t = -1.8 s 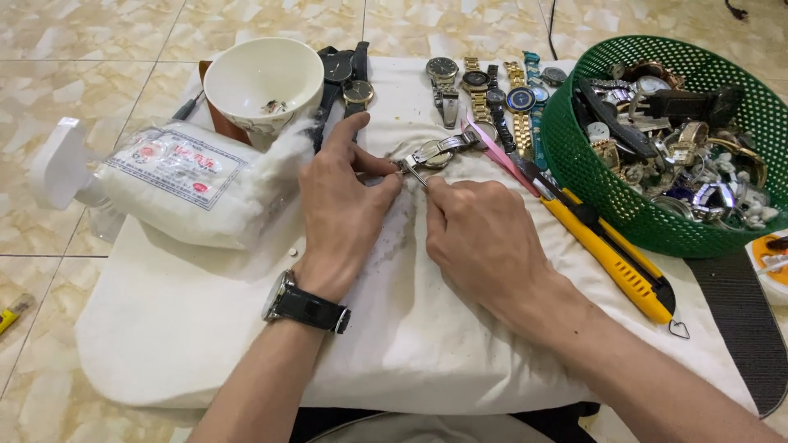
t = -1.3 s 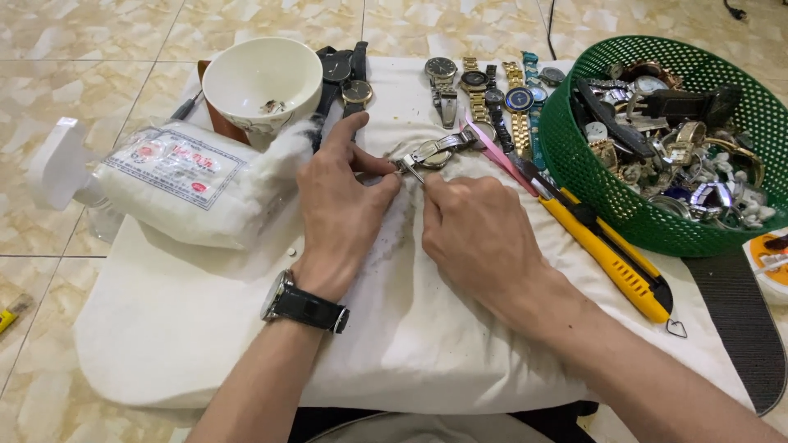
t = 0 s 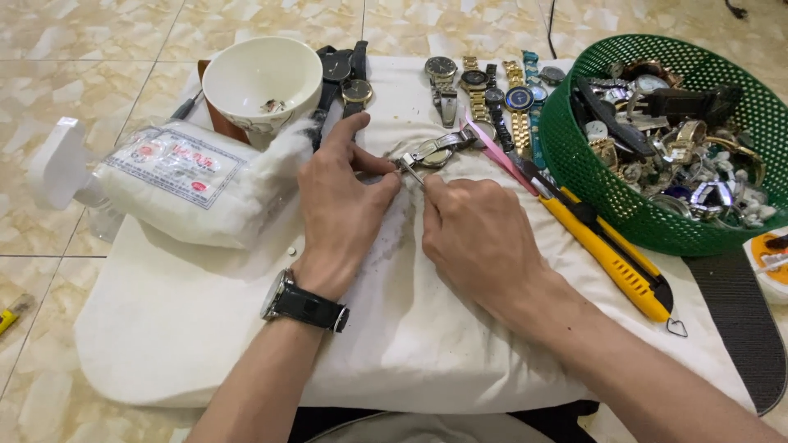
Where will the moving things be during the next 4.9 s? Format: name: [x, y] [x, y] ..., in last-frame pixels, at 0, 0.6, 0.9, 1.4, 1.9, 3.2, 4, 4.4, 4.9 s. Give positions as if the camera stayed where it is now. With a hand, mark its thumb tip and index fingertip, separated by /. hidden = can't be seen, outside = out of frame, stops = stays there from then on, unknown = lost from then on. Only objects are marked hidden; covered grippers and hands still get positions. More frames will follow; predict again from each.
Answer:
metal tweezers: [420, 180] [430, 192] [429, 194] [437, 187] [435, 190] [435, 188] [423, 184] [424, 172] [419, 177]
left hand: [391, 176]/[363, 113] [395, 170]/[360, 104] [394, 171]/[357, 104] [405, 164]/[363, 100] [398, 166]/[365, 102] [402, 177]/[362, 108] stops
right hand: [429, 198]/[434, 199] [433, 201]/[429, 177] [432, 205]/[428, 183] [439, 194]/[435, 174] [436, 197]/[433, 178] [439, 197]/[436, 184] [433, 204]/[439, 203] [433, 188]/[437, 194] [430, 194]/[439, 201]

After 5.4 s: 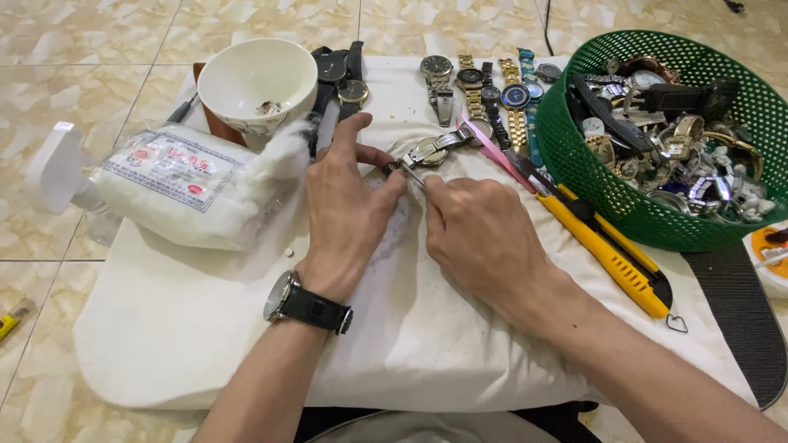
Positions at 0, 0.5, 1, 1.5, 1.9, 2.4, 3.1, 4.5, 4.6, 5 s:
left hand: [397, 175]/[367, 116] [397, 178]/[370, 99] [397, 175]/[368, 105] [398, 175]/[368, 107] [398, 173]/[366, 108] [396, 173]/[359, 110] [394, 172]/[360, 117] [396, 172]/[365, 107] [396, 173]/[363, 108] [397, 174]/[358, 111]
right hand: [432, 203]/[434, 199] [435, 200]/[430, 193] [433, 198]/[432, 182] [434, 200]/[428, 184] [434, 199]/[428, 184] [434, 196]/[433, 197] [436, 199]/[430, 190] [434, 201]/[428, 181] [433, 200]/[427, 181] [435, 192]/[432, 186]

